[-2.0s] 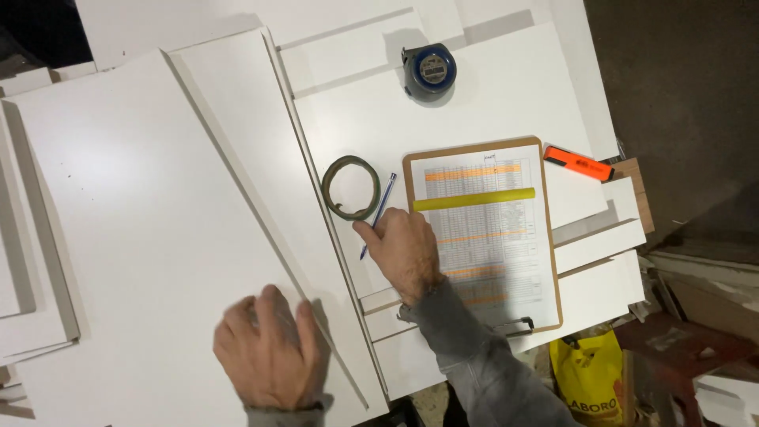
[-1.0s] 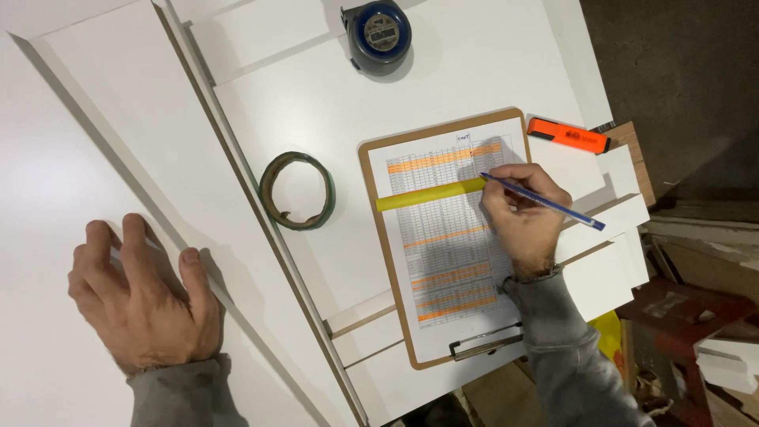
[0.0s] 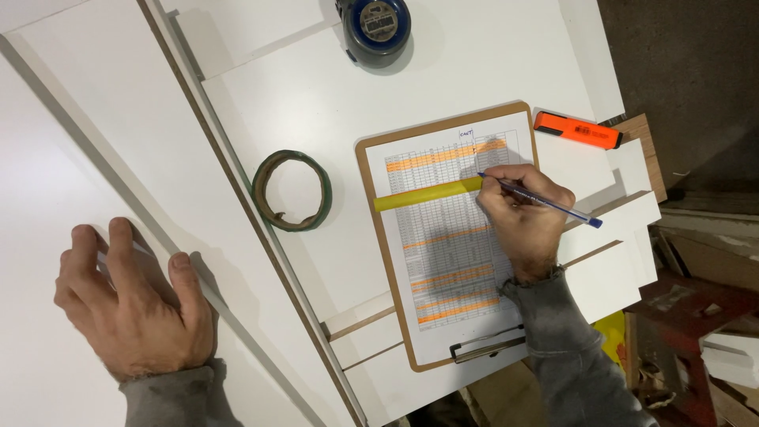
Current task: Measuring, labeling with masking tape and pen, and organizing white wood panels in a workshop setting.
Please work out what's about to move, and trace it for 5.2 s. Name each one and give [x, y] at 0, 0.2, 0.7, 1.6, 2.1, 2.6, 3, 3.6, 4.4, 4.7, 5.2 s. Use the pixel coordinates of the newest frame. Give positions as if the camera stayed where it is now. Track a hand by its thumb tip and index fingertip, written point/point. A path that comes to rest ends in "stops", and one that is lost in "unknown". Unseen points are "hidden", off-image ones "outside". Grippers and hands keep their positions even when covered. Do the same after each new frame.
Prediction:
blue ballpoint pen: [541, 199] [541, 200] [561, 201] [439, 83] stops
green masking tape roll: [292, 190] [292, 190] [292, 190] [292, 190] [292, 190] [292, 190] [292, 190] outside hidden hidden hidden
left hand: [176, 263]/[124, 239] [174, 263]/[125, 238] [175, 262]/[122, 233] [173, 268]/[121, 240] [177, 267]/[123, 241] [174, 264]/[118, 236] [171, 265]/[110, 233] [162, 267]/[100, 223] unknown
right hand: [490, 179]/[492, 174] [490, 179]/[492, 174] [507, 179]/[507, 172] [575, 103]/[593, 94] [606, 191]/[617, 187] [357, 351]/[367, 330] [322, 237]/[301, 207] outside unknown

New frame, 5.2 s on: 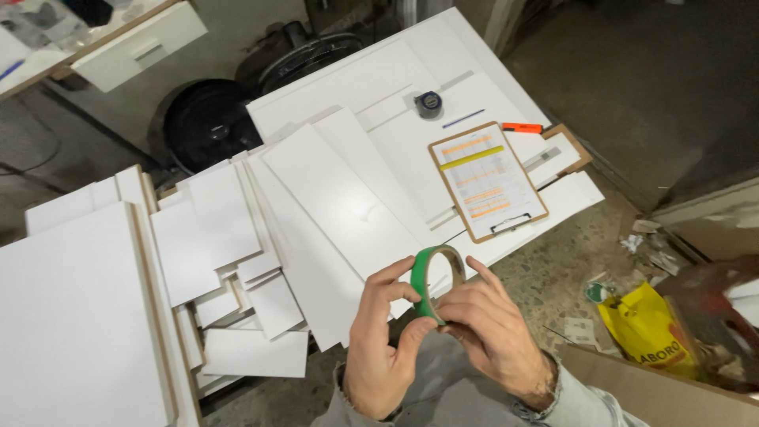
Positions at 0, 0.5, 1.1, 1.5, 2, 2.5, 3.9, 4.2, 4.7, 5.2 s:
green masking tape roll: [438, 286] [430, 286] [435, 291] [435, 296] [435, 296] [422, 299] [418, 312] [430, 307] [424, 308] [425, 298]
left hand: [433, 315]/[415, 301] [425, 321]/[405, 310] [428, 328]/[407, 307] [429, 330]/[418, 308] [425, 329]/[412, 311] [397, 321]/[389, 309] [384, 304]/[380, 296] [386, 300]/[382, 279] [381, 291]/[383, 289] [370, 282]/[367, 286]
right hand: [440, 328]/[441, 312] [437, 325]/[434, 313] [439, 330]/[434, 318] [440, 336]/[435, 324] [438, 338]/[435, 324] [432, 344]/[430, 326] [435, 343]/[436, 325] [456, 328]/[452, 327] [444, 330]/[442, 331] [436, 319]/[444, 323]

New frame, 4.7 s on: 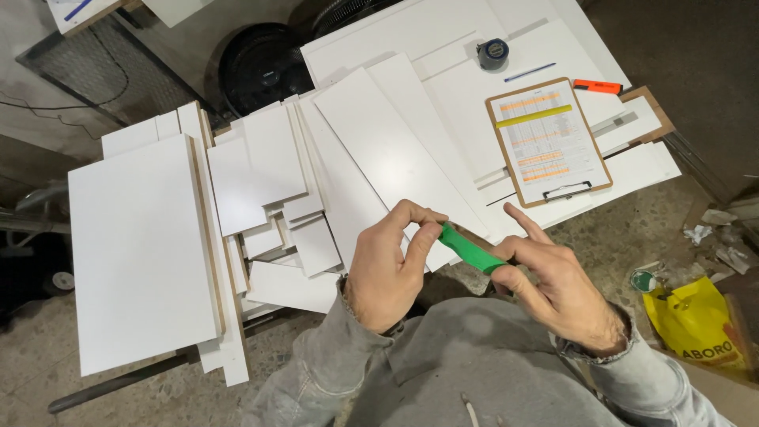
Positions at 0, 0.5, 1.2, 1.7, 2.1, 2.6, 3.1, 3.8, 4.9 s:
green masking tape roll: [473, 249] [473, 242] [483, 245] [478, 226] [483, 232] [479, 240] [489, 143] hidden hidden
strip of green tape: hidden hidden [423, 214] [438, 222] [439, 228] [444, 239] [430, 143] [362, 105] [342, 91]
left hand: [433, 222]/[434, 223] [425, 211]/[419, 218] [386, 186]/[377, 193] [402, 206]/[392, 213] [405, 218]/[394, 222] [429, 241]/[414, 245] [391, 154]/[387, 165] [343, 116]/[341, 126] [329, 99]/[326, 108]
right hand: [494, 269]/[490, 271] [486, 259]/[492, 266] [504, 235]/[491, 257] [487, 241]/[484, 250] [484, 232]/[484, 235] [479, 228]/[478, 248] [486, 126]/[490, 130] [380, 87]/[387, 95] [353, 78]/[363, 80]

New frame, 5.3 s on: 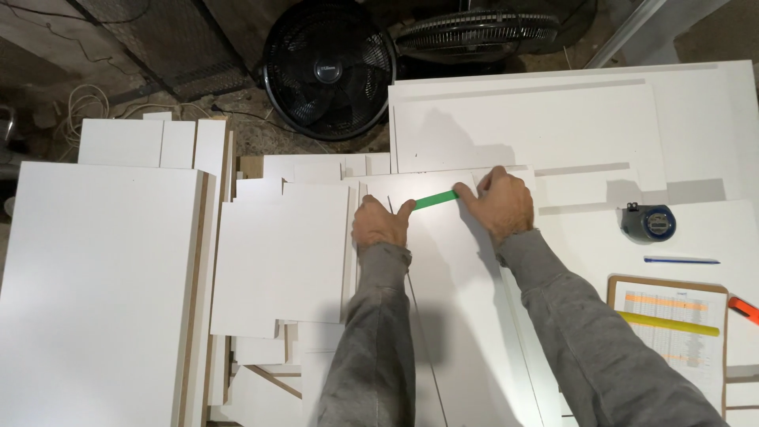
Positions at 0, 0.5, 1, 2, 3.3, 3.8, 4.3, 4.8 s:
blue ballpoint pen: [682, 260] [682, 260] [693, 260] [468, 278] [482, 288] [488, 286] stops
strip of green tape: [434, 199] [437, 197] [443, 224] [443, 258] stops
long narrow white wood panel: [460, 308] [462, 308] [472, 346] [504, 340] stops
left hand: [416, 202]/[375, 207] [412, 203]/[395, 219] [412, 235]/[401, 249] [415, 290]/[394, 263] stops
right hand: [453, 194]/[482, 194] [460, 191]/[478, 193] [701, 262]/[699, 250] [428, 276]/[424, 270] [428, 276]/[430, 271] stops

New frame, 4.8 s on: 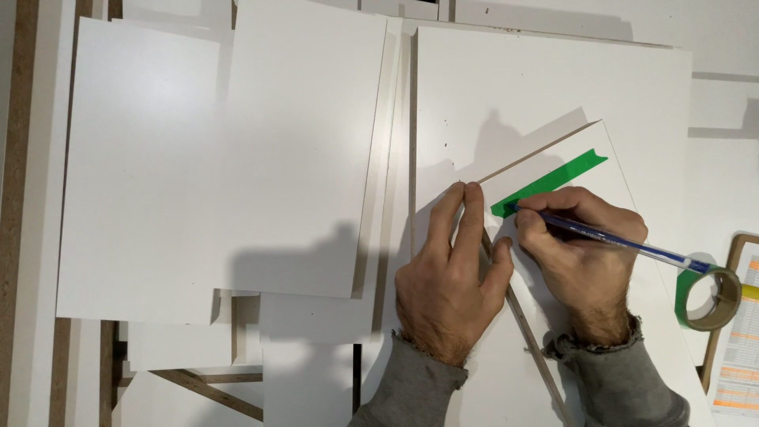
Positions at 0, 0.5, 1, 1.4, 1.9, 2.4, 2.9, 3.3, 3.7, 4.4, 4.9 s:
blue ballpoint pen: [608, 237] [612, 237] [613, 236] [613, 236] [617, 235] [622, 234] [625, 233] [647, 217] [635, 221] [641, 220] [644, 218]
right hand: [526, 210]/[531, 201] [530, 209]/[534, 200] [531, 205]/[534, 198] [533, 204]/[536, 199] [534, 201]/[536, 198] [539, 199]/[541, 196] [544, 195]/[545, 197] [557, 191]/[556, 187] [549, 198]/[552, 188] [553, 192]/[555, 187] [557, 188]/[557, 186]

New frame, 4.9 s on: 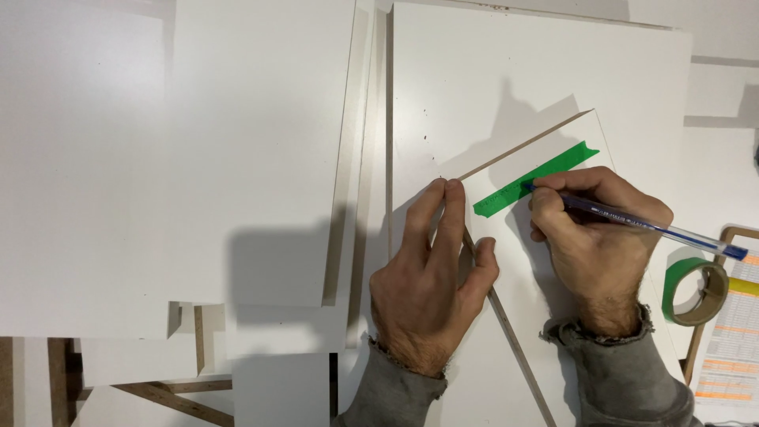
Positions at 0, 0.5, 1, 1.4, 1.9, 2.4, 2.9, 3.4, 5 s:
blue ballpoint pen: [636, 219] [640, 220] [645, 220] [646, 219] [643, 231] [639, 228] [648, 224] [645, 224] [673, 212]
strip of green tape: [536, 179] [536, 179] [536, 179] [536, 179] [536, 179] [536, 179] [536, 179] [536, 179] [491, 165]
long narrow white wood panel: [607, 321] [607, 321] [607, 321] [607, 321] [607, 321] [607, 321] [607, 321] [607, 321] [557, 325]
left hand: [487, 245]/[455, 186] [488, 245]/[455, 188] [488, 245]/[454, 186] [487, 246]/[454, 187] [487, 246]/[454, 186] [487, 247]/[455, 188] [489, 245]/[455, 186] [489, 245]/[457, 186] outside
right hand: [544, 186]/[544, 183] [547, 182]/[546, 181] [551, 180]/[550, 179] [554, 178]/[553, 180] [551, 194]/[555, 190] [547, 193]/[552, 186] [554, 188]/[554, 185] [553, 187]/[553, 183] [554, 419]/[617, 346]

